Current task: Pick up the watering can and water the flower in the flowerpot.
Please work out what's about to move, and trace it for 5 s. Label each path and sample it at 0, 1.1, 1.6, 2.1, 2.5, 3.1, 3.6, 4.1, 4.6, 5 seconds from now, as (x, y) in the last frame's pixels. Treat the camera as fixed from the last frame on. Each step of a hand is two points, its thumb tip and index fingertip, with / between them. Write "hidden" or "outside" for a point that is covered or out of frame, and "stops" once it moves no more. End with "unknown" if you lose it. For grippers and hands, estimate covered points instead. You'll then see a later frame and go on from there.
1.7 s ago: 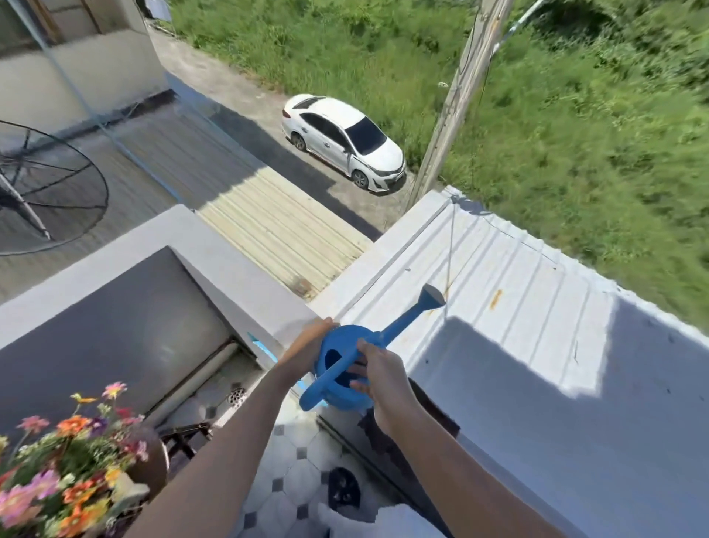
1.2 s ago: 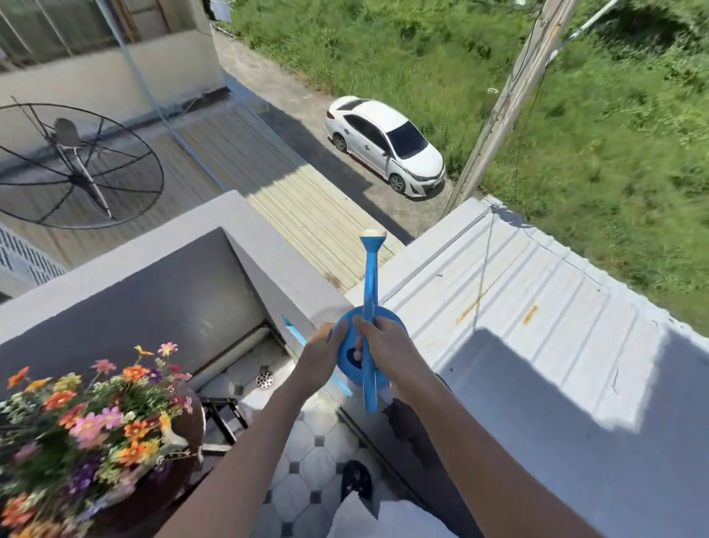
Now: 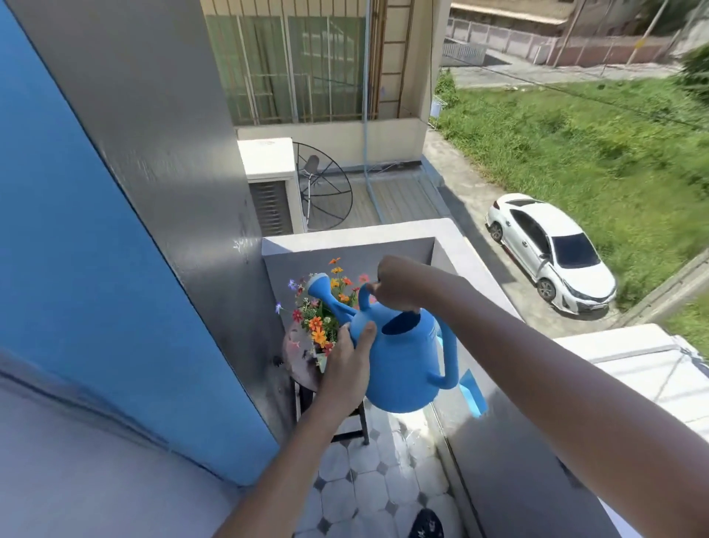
blue watering can: (401, 357) (463, 354) (472, 350) (437, 332) (421, 324) (395, 335) (405, 358) (439, 376) (474, 386) (468, 377)
left hand: (370, 320)/(374, 324) (437, 307)/(427, 322) (445, 301)/(437, 319) (411, 293)/(404, 302) (396, 284)/(390, 297) (365, 295)/(363, 314) (375, 318)/(367, 335) (410, 327)/(404, 342) (449, 327)/(441, 351) (438, 322)/(432, 343)
right hand: (372, 282)/(392, 292) (443, 279)/(452, 302) (454, 276)/(461, 293) (413, 261)/(424, 265) (402, 251)/(408, 258) (365, 263)/(376, 274) (369, 283)/(381, 295) (409, 293)/(419, 309) (443, 298)/(456, 317) (438, 292)/(450, 311)

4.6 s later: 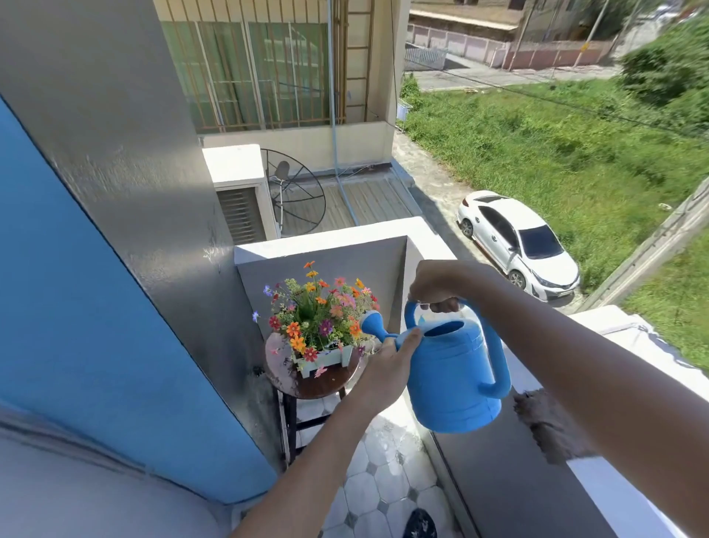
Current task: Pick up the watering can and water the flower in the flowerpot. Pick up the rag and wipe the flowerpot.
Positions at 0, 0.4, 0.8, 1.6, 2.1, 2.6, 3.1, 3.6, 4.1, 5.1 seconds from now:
blue watering can: (450, 375) (444, 367) (431, 362) (402, 365) (411, 356) (456, 335) (507, 326) (511, 324) stops
left hand: (423, 320)/(418, 344) (413, 316)/(409, 338) (403, 306)/(403, 333) (370, 315)/(368, 338) (394, 318)/(388, 320) (458, 310)/(452, 305) (508, 307)/(512, 308) (515, 299)/(520, 300) (539, 273)/(536, 275) (549, 407)/(537, 408)
right hand: (417, 293)/(430, 311) (412, 287)/(424, 305) (408, 280)/(418, 299) (374, 285)/(383, 299) (400, 287)/(408, 306) (474, 293)/(471, 309) (528, 299)/(520, 302) (532, 297)/(522, 300) (570, 314)/(566, 315) (564, 436)/(566, 423)

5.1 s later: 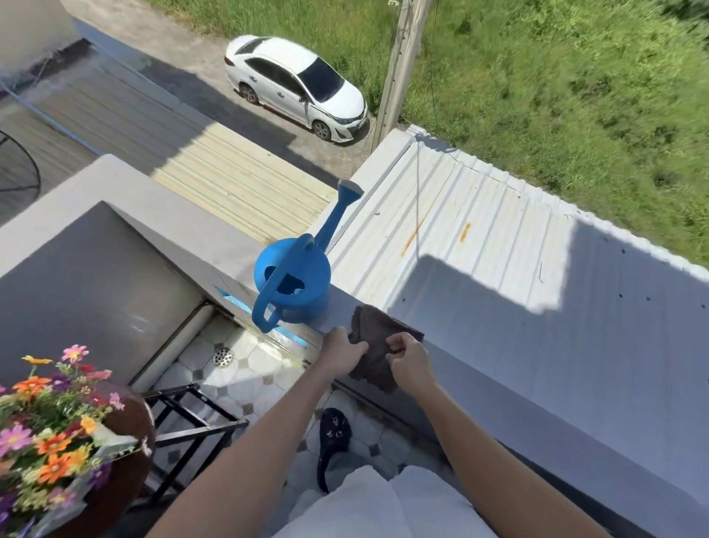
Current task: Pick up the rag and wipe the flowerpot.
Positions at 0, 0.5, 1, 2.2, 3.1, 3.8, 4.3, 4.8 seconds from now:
dark brown rag: (379, 346) (293, 370) (132, 505) (155, 389) outside outside outside outside
white flowerpot with colorful flowers: (50, 444) (50, 444) (50, 444) (33, 462) outside outside outside outside
left hand: (366, 344)/(357, 347) (278, 386)/(297, 352) outside/(100, 489) (76, 469)/(83, 460) outside outside outside outside
right hand: (389, 358)/(386, 345) (319, 361)/(302, 367) (129, 478)/(124, 489) (135, 378)/(137, 372) outside outside outside outside

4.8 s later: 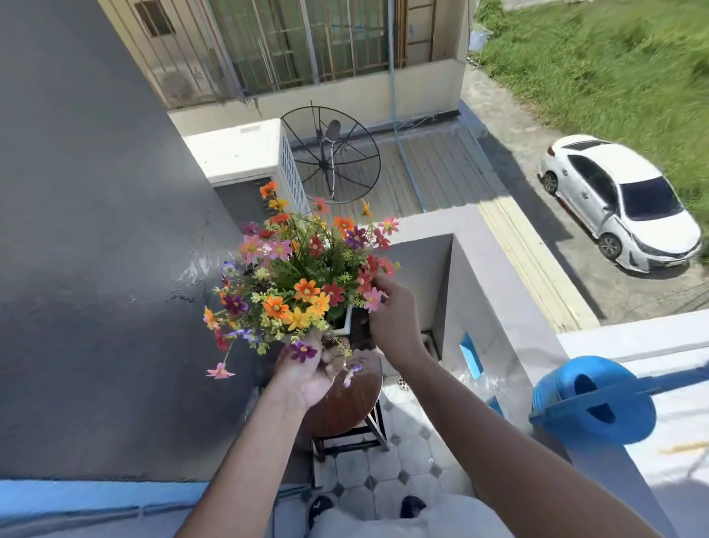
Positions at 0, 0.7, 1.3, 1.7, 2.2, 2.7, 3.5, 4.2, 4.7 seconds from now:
dark brown rag: (362, 325) (373, 318) (375, 322) (372, 330) (372, 329) (396, 307) (388, 302) (429, 321) (394, 315)
white flowerpot with colorful flowers: (308, 286) (313, 283) (314, 287) (313, 279) (312, 270) (322, 269) (325, 262) (342, 286) (345, 264)
left hand: (328, 333)/(332, 333) (331, 328)/(334, 330) (342, 332)/(347, 334) (333, 326)/(338, 329) (329, 320)/(333, 320) (330, 325)/(337, 323) (328, 323)/(337, 321) (296, 324)/(303, 332) (336, 309)/(358, 341)
right hand: (370, 295)/(354, 284) (375, 287)/(365, 288) (375, 286)/(365, 285) (373, 303)/(364, 308) (377, 301)/(368, 302) (406, 271)/(411, 289) (393, 264)/(385, 273) (403, 283)/(414, 290) (392, 275)/(412, 289)

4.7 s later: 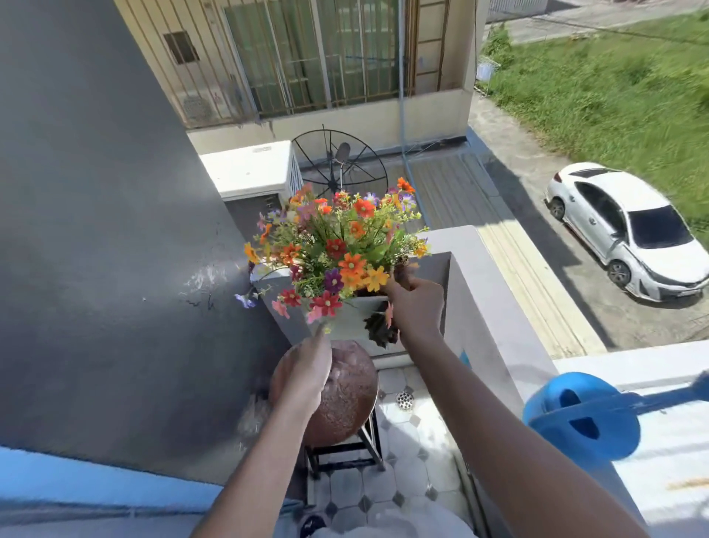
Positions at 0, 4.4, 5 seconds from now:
dark brown rag: (383, 322) (393, 294) (381, 318)
white flowerpot with colorful flowers: (338, 272) (304, 266) (331, 258)
left hand: (330, 315)/(349, 346) (276, 297)/(278, 319) (276, 294)/(299, 325)
right hand: (382, 285)/(400, 298) (378, 256)/(384, 268) (375, 278)/(399, 295)

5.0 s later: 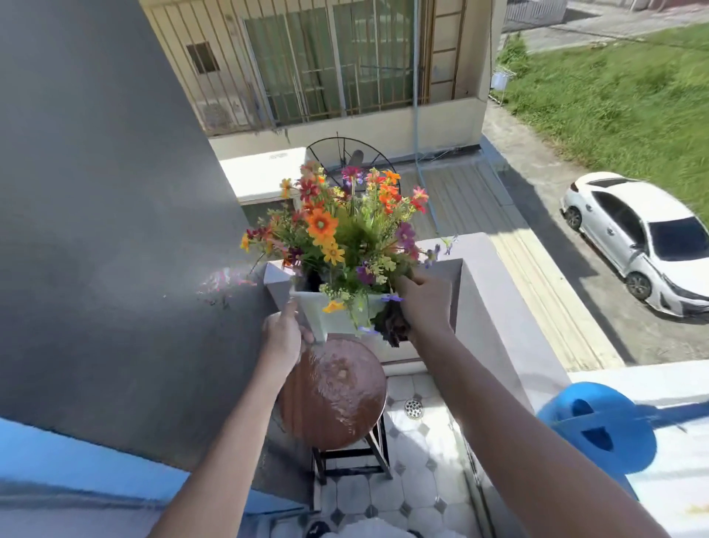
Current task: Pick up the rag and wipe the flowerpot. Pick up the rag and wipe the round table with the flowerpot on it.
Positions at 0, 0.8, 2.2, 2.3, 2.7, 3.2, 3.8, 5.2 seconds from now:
dark brown rag: (391, 319) (370, 301) (362, 299) (368, 278) (403, 278) (384, 309) (345, 311) (283, 418)
white flowerpot with colorful flowers: (343, 261) (319, 251) (305, 249) (303, 247) (321, 254) (339, 255) (298, 270) (273, 258)
left hand: (290, 295)/(311, 325) (334, 297)/(348, 310) (326, 307)/(334, 309) (327, 308)/(335, 311) (291, 315)/(301, 320) (283, 301)/(297, 314) (308, 313)/(326, 324) (275, 280)/(289, 284)
right hand: (386, 280)/(409, 297) (373, 267)/(376, 285) (368, 277)/(363, 294) (372, 257)/(364, 268) (394, 235)/(401, 253) (384, 275)/(392, 288) (333, 303)/(339, 316) (303, 441)/(284, 413)

